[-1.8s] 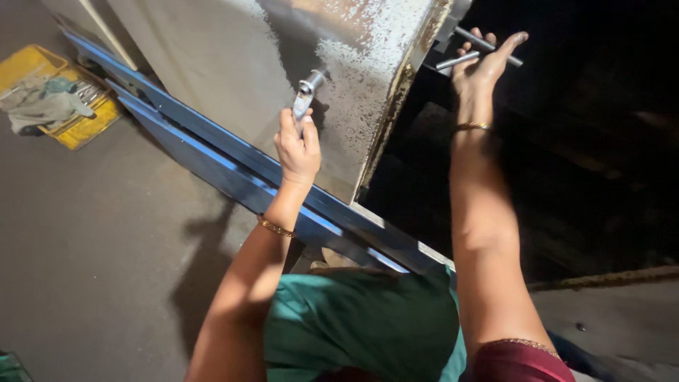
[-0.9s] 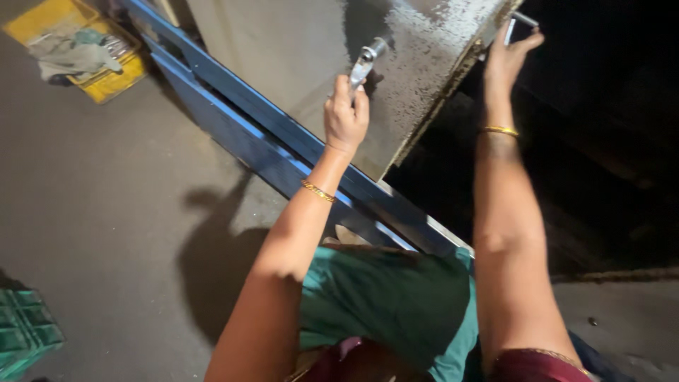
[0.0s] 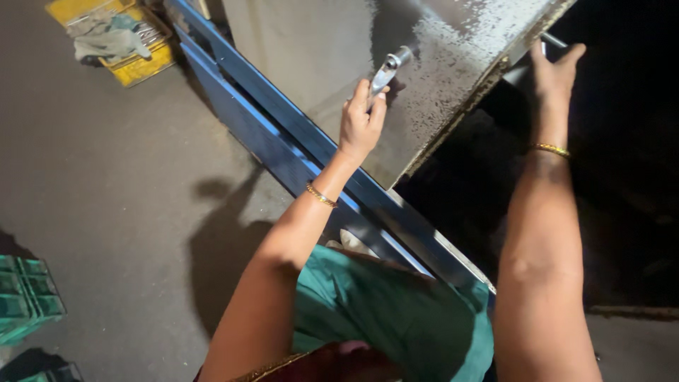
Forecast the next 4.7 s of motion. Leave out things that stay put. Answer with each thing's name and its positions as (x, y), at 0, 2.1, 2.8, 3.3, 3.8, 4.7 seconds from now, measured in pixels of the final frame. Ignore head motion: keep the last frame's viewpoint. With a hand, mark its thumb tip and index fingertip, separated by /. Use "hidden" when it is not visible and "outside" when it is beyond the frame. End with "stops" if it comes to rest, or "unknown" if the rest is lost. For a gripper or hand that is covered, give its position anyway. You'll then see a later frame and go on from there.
sliding machine door with metal handle: (350, 58) (417, 116) (535, 204) (558, 232) (551, 277) (551, 277)
shiny machined steel rod: (543, 49) hidden outside outside outside outside
left hand: (383, 92)/(380, 85) (474, 169)/(479, 162) (579, 278)/(584, 269) (604, 306)/(610, 292) (535, 373)/(548, 348) outside

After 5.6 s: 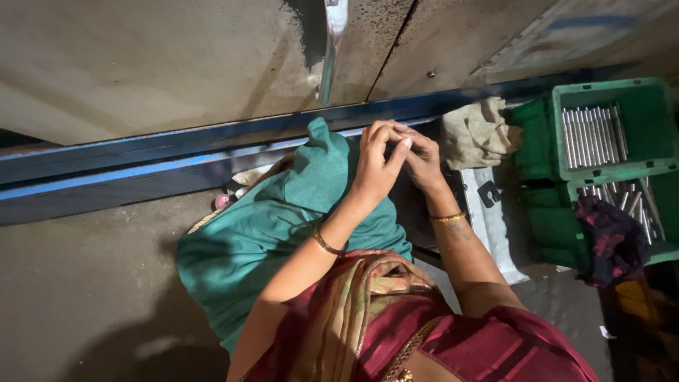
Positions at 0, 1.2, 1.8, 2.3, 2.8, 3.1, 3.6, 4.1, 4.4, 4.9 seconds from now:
shiny machined steel rod: hidden hidden (454, 146) (413, 151) (397, 163) (398, 164) (394, 153) (415, 179) (428, 139) (479, 164)
small black snap gauge: (488, 193) (488, 196) (443, 177) (378, 149) (383, 154) (382, 154) (381, 150) (386, 153) (407, 174) (464, 185)
left hand: (409, 142)/(401, 140) (414, 146)/(410, 146) (421, 129)/(417, 120) (375, 119)/(382, 140) (382, 123)/(383, 148) (382, 123)/(385, 150) (382, 118)/(387, 146) (386, 117)/(395, 142) (412, 138)/(413, 145) (456, 171)/(460, 163)
right hand: (398, 144)/(396, 134) (488, 201)/(496, 200) (446, 157)/(453, 149) (413, 160)/(410, 150) (404, 170)/(399, 161) (402, 169)/(399, 160) (400, 161)/(397, 153) (414, 174)/(405, 167) (420, 160)/(426, 143) (472, 176)/(476, 166)

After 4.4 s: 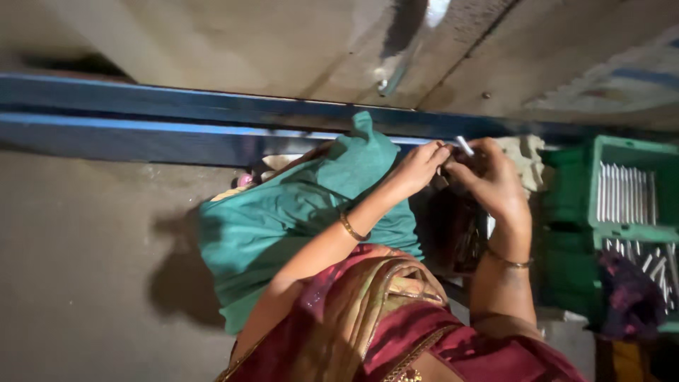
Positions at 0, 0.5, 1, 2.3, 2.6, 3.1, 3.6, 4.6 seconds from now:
shiny machined steel rod: (467, 149) (507, 188) (527, 223) hidden hidden hidden hidden hidden
small black snap gauge: (442, 173) (489, 201) (513, 236) (524, 239) stops
beige rag: (523, 162) (523, 162) (523, 162) (523, 162) (523, 162) (517, 154) (524, 147) (532, 143)
left hand: (449, 147)/(448, 156) (486, 187)/(490, 182) (495, 200)/(497, 197) (497, 195)/(501, 196) (496, 191)/(501, 191) (485, 185)/(491, 184) (478, 183)/(483, 182) (476, 175)/(482, 175)
right hand: (454, 167)/(463, 152) (498, 199)/(504, 190) (525, 228)/(532, 225) (609, 175)/(635, 158) (490, 160)/(526, 126) (488, 152)/(513, 152) (510, 138)/(516, 157) (513, 127)/(543, 140)

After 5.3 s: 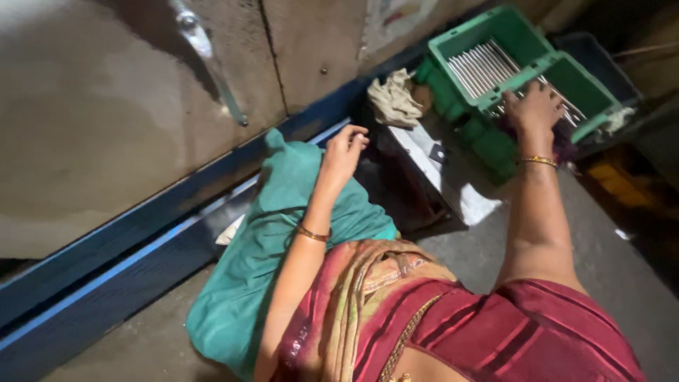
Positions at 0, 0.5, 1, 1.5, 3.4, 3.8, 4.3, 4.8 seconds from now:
navy and pink patterned cloth: (541, 136) (528, 120) (356, 149) (351, 157) (281, 169) (210, 214) (183, 237) (127, 301)
dull steel rod: hidden hidden hidden hidden (287, 132) (172, 222) (191, 259) (156, 233)
left hand: (361, 134)/(364, 130) (342, 140)/(344, 135) (342, 144)/(343, 122) (338, 147)/(339, 121) (245, 152)/(266, 137) (161, 218)/(172, 212) (118, 263)/(130, 252) (79, 325)/(76, 306)
right hand: (499, 90)/(526, 80) (525, 78)/(519, 91) (382, 110)/(378, 121) (522, 130)/(539, 124) (316, 144)/(309, 141) (213, 227)/(206, 223) (204, 256)/(215, 255) (195, 229)/(217, 238)

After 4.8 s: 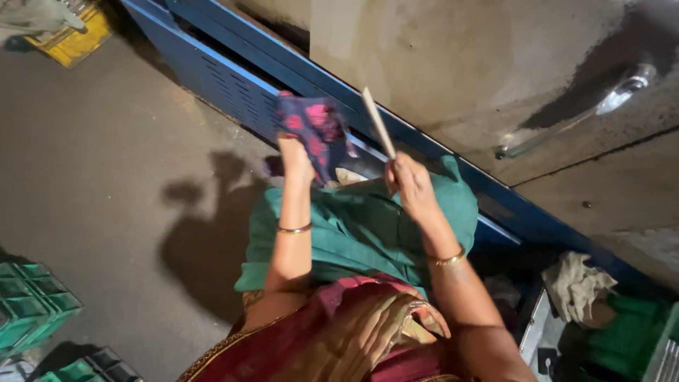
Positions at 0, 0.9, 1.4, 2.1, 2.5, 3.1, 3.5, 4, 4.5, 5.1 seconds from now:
navy and pink patterned cloth: (313, 135) (388, 161) (398, 156) (343, 157) (339, 188) (530, 235) outside outside stops
dull steel rod: (382, 133) (395, 130) (401, 138) (407, 147) (360, 231) (467, 327) outside outside (573, 240) (483, 176)
left hand: (289, 111)/(301, 102) (388, 157)/(392, 150) (389, 158)/(388, 153) (332, 135)/(338, 128) (329, 145)/(329, 134) (439, 236)/(466, 183) (447, 245)/(472, 218) (441, 221)/(456, 205) (462, 243)/(487, 213) (457, 220)/(467, 210)
right hand: (398, 161)/(392, 181) (403, 128)/(387, 124) (420, 120)/(400, 131) (398, 127)/(399, 132) (360, 180)/(349, 186) (455, 225)/(458, 197) (613, 332)/(637, 314) outside (607, 228)/(628, 200) (489, 174)/(497, 142)

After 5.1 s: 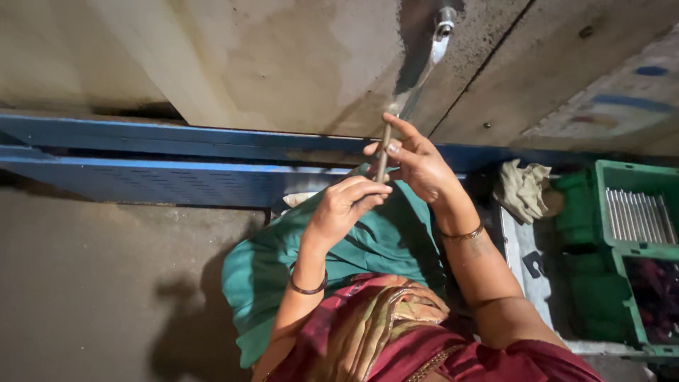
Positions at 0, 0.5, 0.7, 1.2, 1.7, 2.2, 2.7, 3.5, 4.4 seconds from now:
dull steel rod: (384, 152) (325, 120) (314, 63) (456, 14) (502, 1) (514, 10) (577, 39) (539, 15) (583, 24)
left hand: (382, 200)/(385, 188) (325, 147)/(318, 142) (308, 120)/(297, 117) (300, 85)/(298, 83) (364, 43)/(352, 28) (445, 40)/(440, 12) (444, 50)/(438, 19) (440, 47)/(435, 16) (435, 48)/(431, 18)
right hand: (389, 147)/(383, 116) (316, 124)/(321, 104) (301, 82)/(310, 49) (433, 0)/outside outside outside (604, 21)/(585, 0) outside outside

